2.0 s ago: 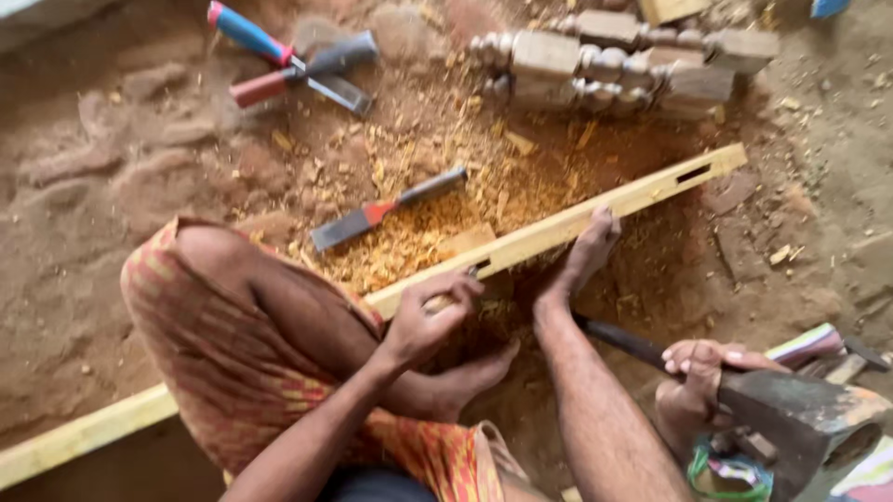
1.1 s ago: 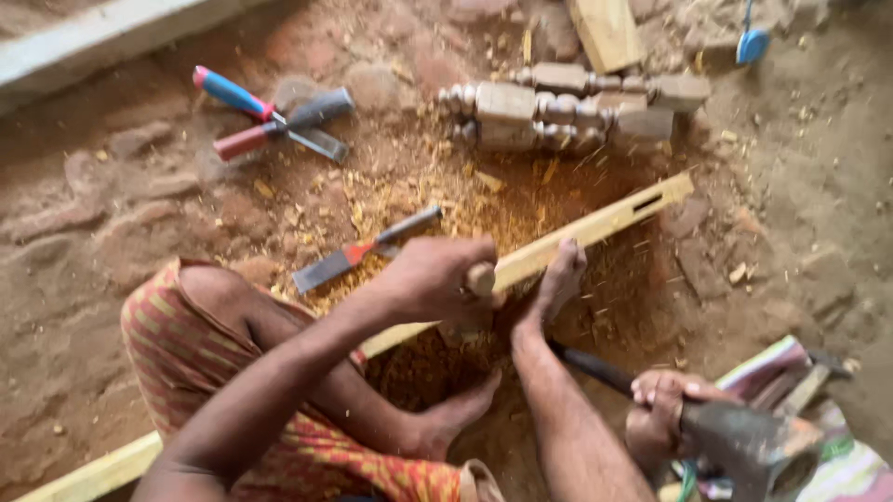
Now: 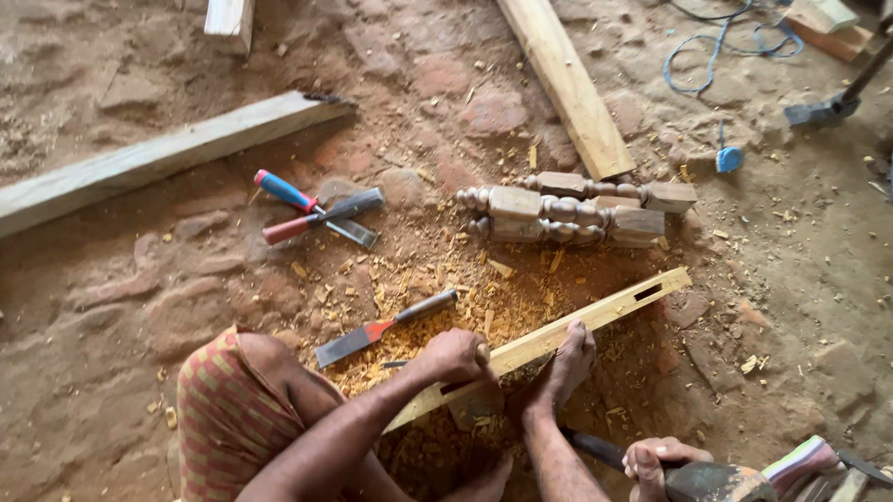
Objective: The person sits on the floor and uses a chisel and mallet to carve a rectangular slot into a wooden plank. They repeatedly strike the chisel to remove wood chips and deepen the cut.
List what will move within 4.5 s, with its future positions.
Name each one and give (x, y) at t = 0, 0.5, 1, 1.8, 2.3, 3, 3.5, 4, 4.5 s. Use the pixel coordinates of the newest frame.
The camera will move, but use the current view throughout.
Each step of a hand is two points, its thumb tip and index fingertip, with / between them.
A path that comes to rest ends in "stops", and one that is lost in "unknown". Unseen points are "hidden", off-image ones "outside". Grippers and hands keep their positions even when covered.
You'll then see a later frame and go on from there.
narrow chisel with wooden handle: (477, 360) (479, 356) (471, 324) (502, 360) (523, 404) (506, 370) (457, 407) (458, 381) (454, 380)
iron adze hammer with dark handle: (698, 480) (706, 488) outside outside (732, 449) (682, 488) (744, 486) (706, 455) (725, 451)
left hand: (499, 378)/(479, 365) (500, 371)/(480, 367) (503, 335)/(487, 316) (531, 377)/(512, 372) (527, 425)/(530, 404) (553, 370)/(533, 381) (465, 427)/(453, 430) (474, 392)/(469, 402) (472, 383)/(469, 403)
right hand: (582, 325)/(569, 324) (581, 323)/(573, 323) (590, 349)/(599, 341) outside (672, 432)/(697, 421) (575, 341)/(575, 342) (577, 328)/(574, 327) (622, 389)/(643, 382) (584, 329)/(568, 325)

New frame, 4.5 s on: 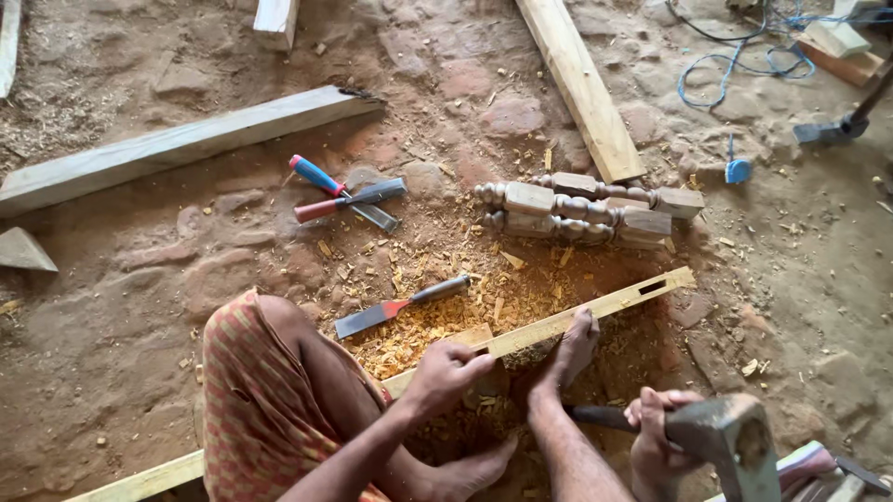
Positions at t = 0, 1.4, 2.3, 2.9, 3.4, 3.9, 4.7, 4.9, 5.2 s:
narrow chisel with wooden handle: (459, 363) (462, 340) (502, 335) hidden hidden (414, 327) stops
wide chisel with red neck and capped handle: (405, 304) (405, 304) (405, 304) (405, 304) (502, 357) (567, 361) (552, 348) (575, 372) (581, 384)
iron adze hammer with dark handle: (719, 435) outside outside outside outside outside (730, 452) (741, 453) (736, 455)
left hand: (478, 363)/(473, 384) (455, 355)/(460, 322) (522, 356)/(502, 313) unknown
right hand: (588, 317)/(571, 317) (591, 329)/(584, 324) outside (678, 454)/(710, 463) (706, 480)/(734, 485) (691, 480)/(698, 463) (649, 471)/(660, 447) (646, 452)/(684, 431) (631, 476)/(646, 449)

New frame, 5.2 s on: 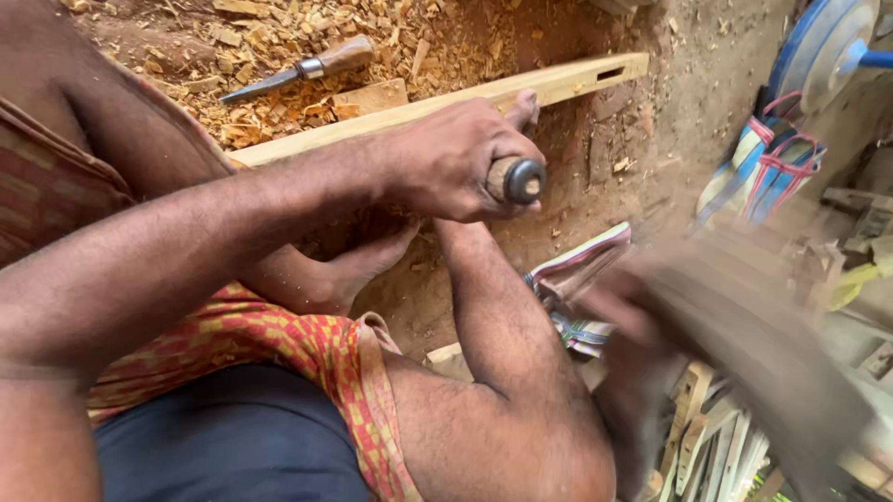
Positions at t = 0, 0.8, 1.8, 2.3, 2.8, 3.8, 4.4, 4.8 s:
wide chisel with red neck and capped handle: (508, 180) (503, 179) (468, 54) (506, 196) (549, 182) (431, 134) (437, 134) (437, 128)
iron adze hammer with dark handle: (726, 335) (637, 270) (637, 265) (653, 252) (744, 309) (573, 241) (605, 279) (626, 289)
left hand: (519, 211)/(496, 198) (497, 210)/(491, 203) (536, 123)/(492, 120) (496, 190)/(495, 197) (532, 183)/(540, 181) (469, 170)/(457, 163) (475, 196)/(482, 143) (497, 191)/(487, 157)
right hand: (613, 341)/(599, 288) (569, 296)/(589, 252) (448, 101)/(471, 101) (531, 239)/(546, 211) (479, 167)/(505, 144) (538, 239)/(559, 192) (581, 282)/(609, 215) (597, 292)/(616, 226)

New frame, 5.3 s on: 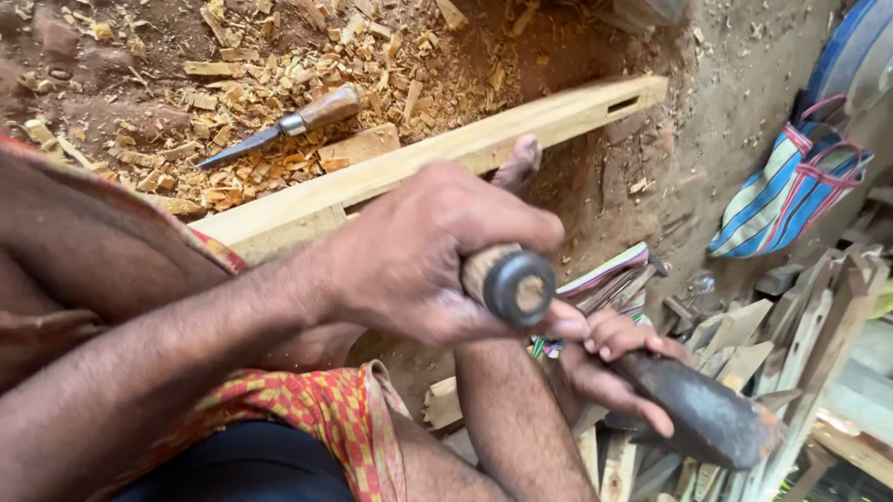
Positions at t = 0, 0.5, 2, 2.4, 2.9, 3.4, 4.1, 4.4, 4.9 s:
wide chisel with red neck and capped handle: (491, 275) (498, 268) (513, 274) (512, 260) (511, 275) (514, 267) (520, 273) (528, 278) (479, 253)
iron adze hammer with dark handle: (684, 404) (692, 402) (769, 427) (747, 409) (703, 377) (774, 397) (762, 439) (754, 419) (680, 367)
left hand: (564, 336)/(518, 291) (538, 315)/(525, 271) (565, 318)/(537, 290) (563, 312)/(540, 281) (547, 324)/(548, 289) (543, 283)/(558, 272) (577, 331)/(567, 287) (566, 342)/(558, 296) (500, 293)/(498, 266)
right hand: (668, 437)/(657, 341) (665, 439)/(657, 338) outside/(661, 387) (700, 493)/(641, 378) (630, 432)/(625, 339) (673, 409)/(694, 356) (719, 498)/(672, 398) (695, 459)/(668, 362) (503, 342)/(507, 264)

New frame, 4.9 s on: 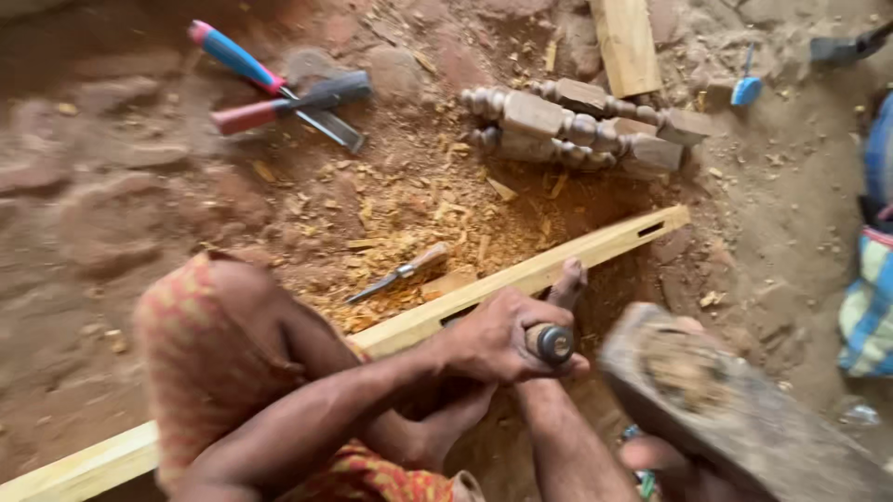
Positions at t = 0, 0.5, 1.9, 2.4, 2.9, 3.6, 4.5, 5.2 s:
wide chisel with red neck and capped handle: (539, 339) (519, 315) (521, 308) (498, 290) (505, 358) (484, 262) (509, 359) (534, 320)
iron adze hammer with dark handle: (726, 411) (667, 384) (778, 403) (635, 368) (690, 402) (695, 399) (740, 410) (810, 495)
left hand: (561, 370)/(556, 349) (556, 343)/(554, 320) (560, 324)/(534, 320) (521, 298)/(510, 297) (544, 345)/(517, 343) (523, 283)/(497, 293) (541, 392)/(541, 374) (585, 355)/(536, 327)
right hand: (560, 394)/(562, 344) (609, 410)/(605, 354) (648, 408)/(653, 340) (570, 398)/(584, 339) (598, 414)/(614, 356) (603, 405)/(627, 348) (684, 431)/(701, 362) outside/(816, 429)

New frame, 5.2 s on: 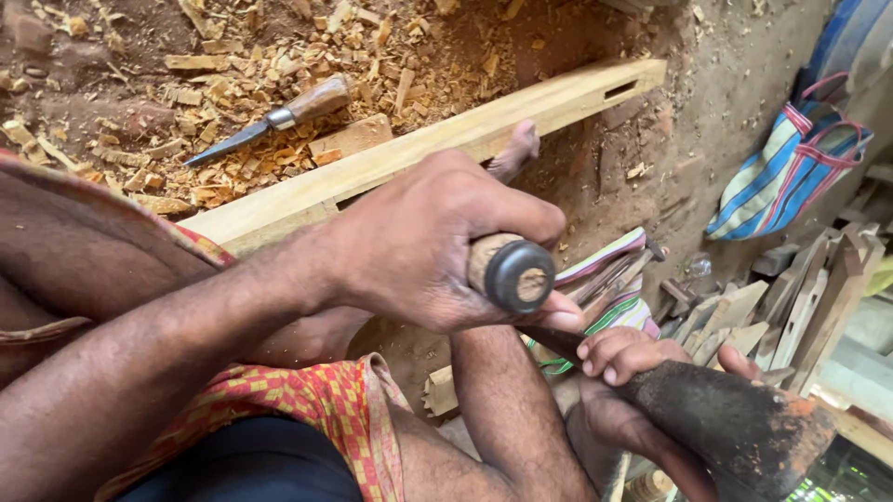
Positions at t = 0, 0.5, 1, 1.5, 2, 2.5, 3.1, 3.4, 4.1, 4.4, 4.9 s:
wide chisel with red neck and capped handle: (491, 265) (516, 274) (506, 250) (472, 286) (441, 320) (432, 222) (425, 206) (423, 214) (419, 232) (425, 217) (435, 191)
iron adze hammer with dark handle: (719, 421) (691, 395) (730, 411) (587, 344) (639, 353) (576, 361) (568, 286) (540, 261) (599, 296) (533, 262) (614, 346)
left hand: (564, 333)/(492, 272) (560, 321)/(515, 278) (544, 296)/(521, 251) (522, 304)/(511, 263) (501, 269)/(467, 262) (461, 267)/(469, 236) (472, 216)/(434, 211) (461, 223)/(466, 205) (456, 261)/(429, 257) (450, 202)/(447, 184) (474, 234)/(469, 208)
right hand: outside/(740, 356) (667, 484)/(675, 330) (559, 362)/(576, 263) (518, 295)/(536, 235) (489, 189)/(512, 147) (479, 202)/(496, 164) (511, 261)/(519, 221) (459, 296)/(476, 247) (501, 287)/(535, 244) (463, 252)/(555, 198) (516, 348)/(568, 261)

